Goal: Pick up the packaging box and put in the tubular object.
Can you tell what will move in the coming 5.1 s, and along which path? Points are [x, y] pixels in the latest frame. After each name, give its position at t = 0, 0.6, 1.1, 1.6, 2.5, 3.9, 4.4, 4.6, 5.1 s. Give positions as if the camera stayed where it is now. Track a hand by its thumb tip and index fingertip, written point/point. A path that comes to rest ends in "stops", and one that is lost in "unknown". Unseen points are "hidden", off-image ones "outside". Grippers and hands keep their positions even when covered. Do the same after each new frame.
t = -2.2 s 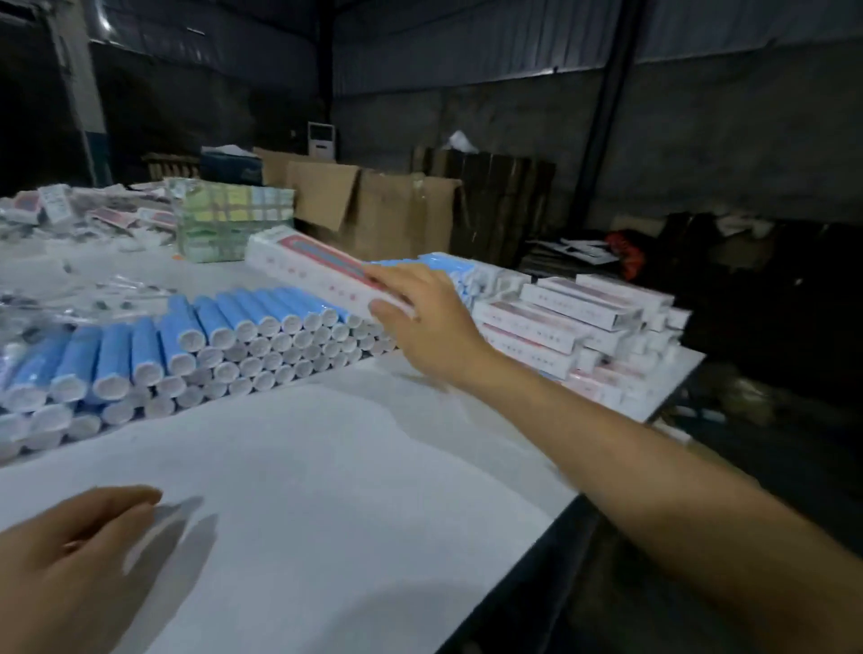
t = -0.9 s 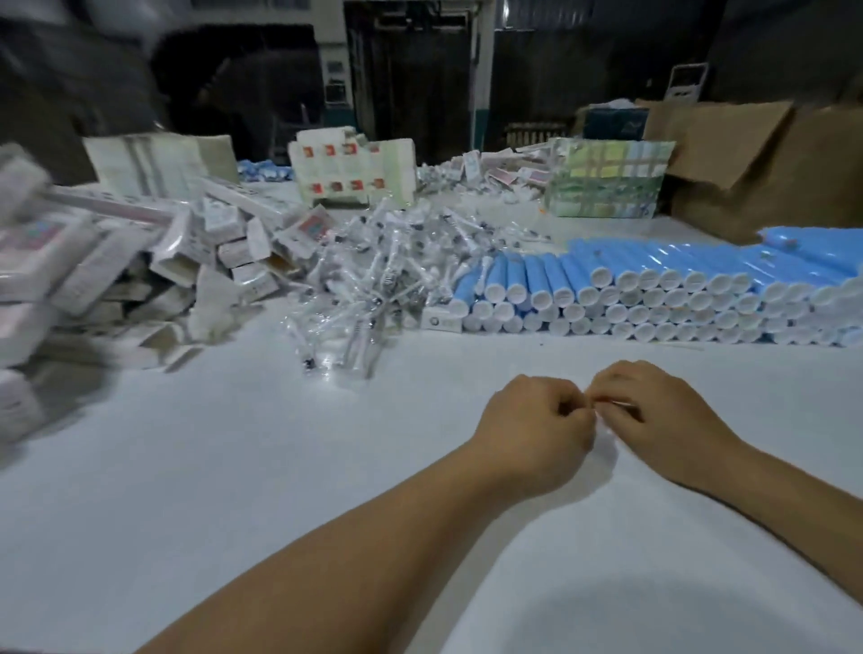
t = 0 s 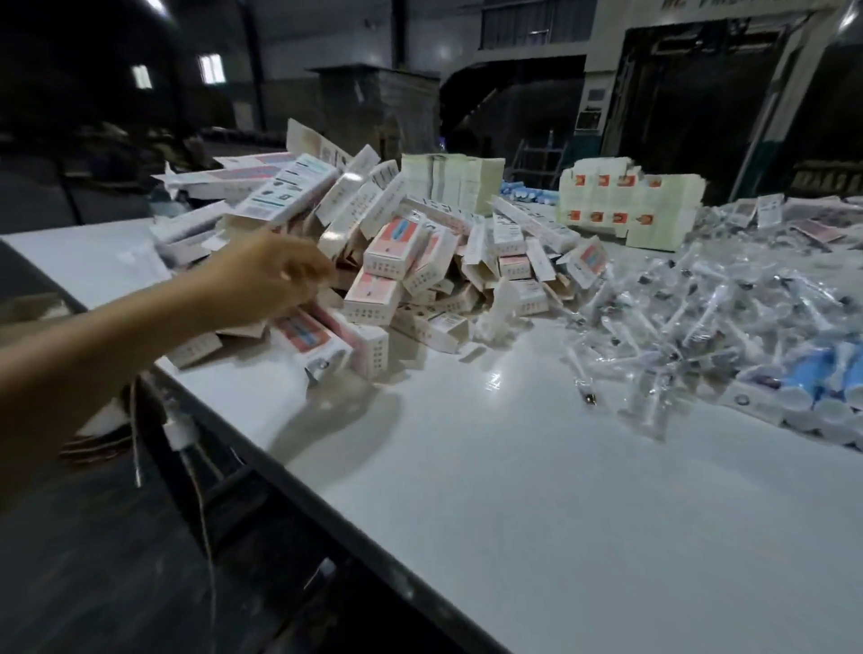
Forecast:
white and pink packaging box: [309, 342] [410, 380] [614, 457] outside outside outside outside outside outside
wrapped white brush head: [654, 402] [654, 402] [654, 402] [654, 402] [654, 402] [654, 402] [640, 401] [634, 401] outside

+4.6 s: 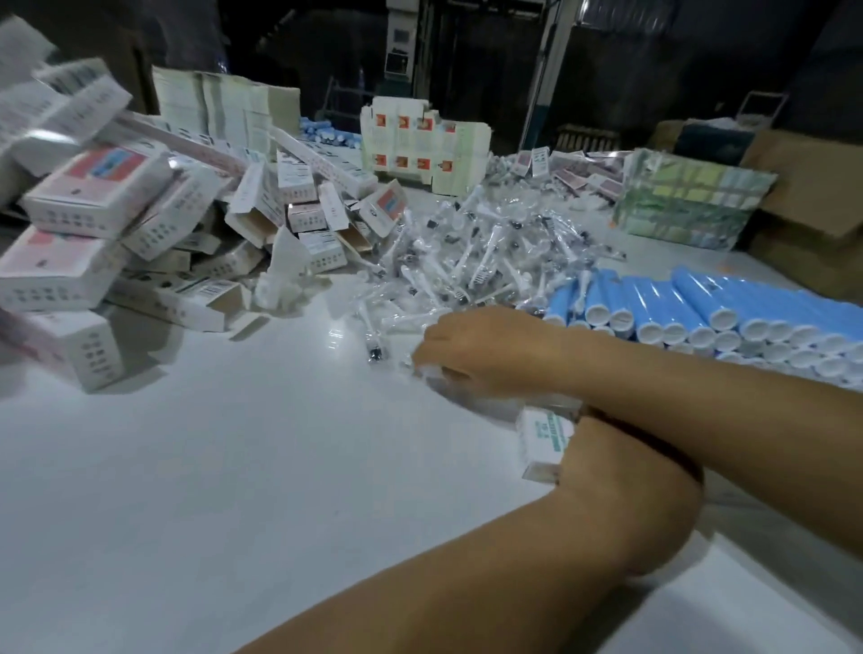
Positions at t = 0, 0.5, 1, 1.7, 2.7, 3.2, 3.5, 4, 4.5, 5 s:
white and pink packaging box: [641, 435] [643, 430] [643, 425] [618, 414] [643, 430] [635, 438] [639, 435] [636, 428] [633, 431] [620, 426]
wrapped white brush head: [425, 353] [825, 396] hidden hidden hidden hidden hidden hidden hidden hidden
right hand: [433, 362]/[405, 350] outside [810, 374]/[755, 378] [755, 410]/[753, 375] [777, 380]/[725, 382] [760, 411]/[760, 367] [754, 409]/[734, 374] [764, 410]/[738, 383] [754, 424]/[750, 372] [766, 418]/[737, 383]

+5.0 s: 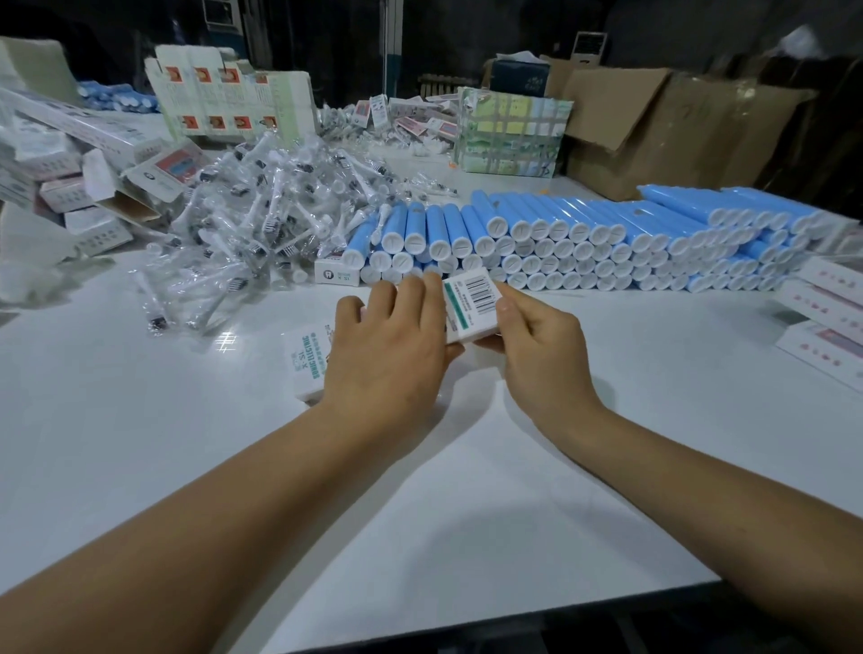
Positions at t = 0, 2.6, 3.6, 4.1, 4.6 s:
left hand: [454, 337]/[421, 272] [489, 398]/[520, 395] unknown
right hand: [502, 296]/[487, 274] [702, 230]/[674, 230] unknown

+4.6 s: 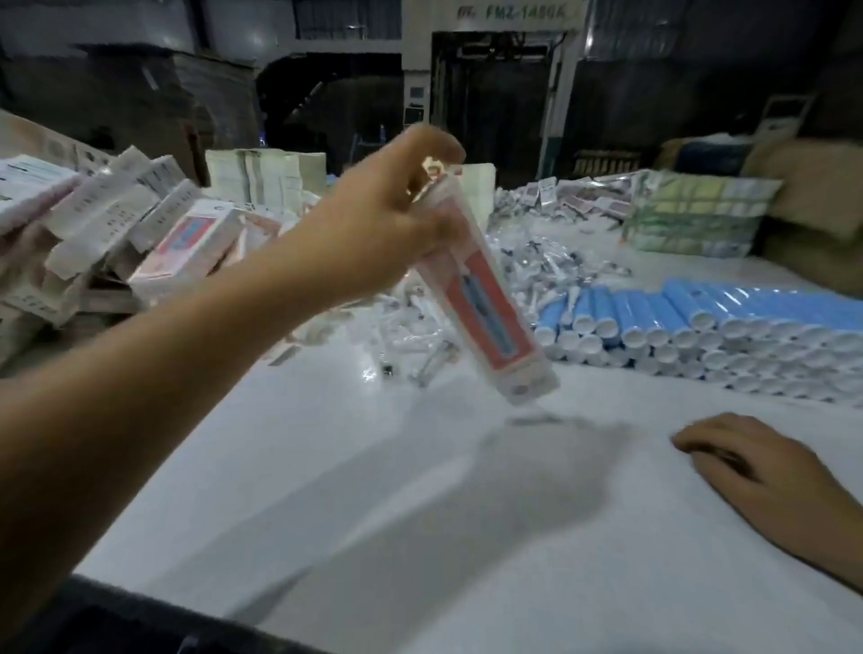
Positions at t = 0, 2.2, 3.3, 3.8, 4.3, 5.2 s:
white and pink packaging box: hidden [584, 439] [580, 415] [583, 419] [587, 423] [572, 402]
blue tubular toothbrush handle: hidden outside [700, 416] [703, 423] [706, 430] [684, 387]
wrapped white brush head: [423, 361] [423, 361] [423, 361] [422, 366] [629, 250] hidden

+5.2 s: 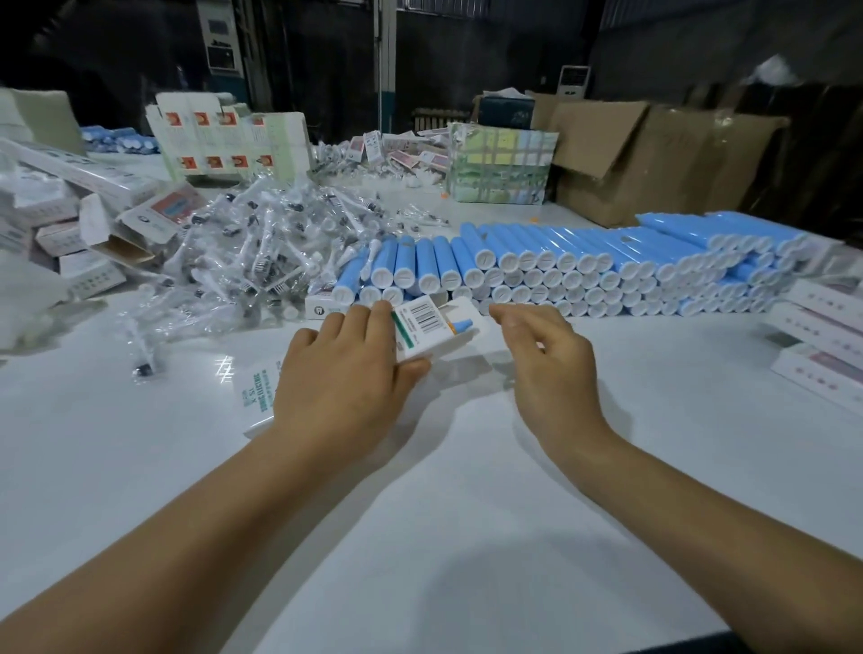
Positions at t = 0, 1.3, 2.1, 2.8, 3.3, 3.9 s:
white and pink packaging box: [361, 360] [374, 387] [389, 379] [377, 373] [378, 373] [368, 378]
left hand: [425, 351]/[380, 304] [441, 398]/[400, 339] [460, 387]/[413, 326] [437, 382]/[403, 319] [442, 385]/[406, 317] [438, 394]/[398, 311]
right hand: [506, 313]/[486, 304] [464, 352]/[457, 358] [468, 334]/[452, 324] [468, 328]/[440, 321] [477, 337]/[456, 298] [457, 349]/[451, 308]

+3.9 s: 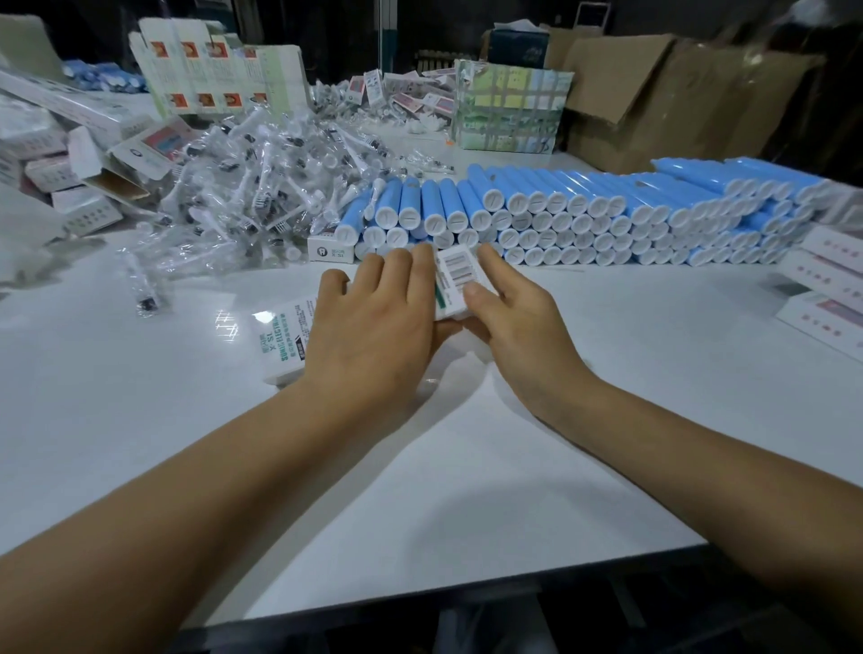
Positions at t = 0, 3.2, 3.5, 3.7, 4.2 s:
left hand: [443, 330]/[404, 246] [456, 331]/[460, 330] unknown
right hand: [463, 285]/[458, 244] [461, 339]/[449, 347] unknown

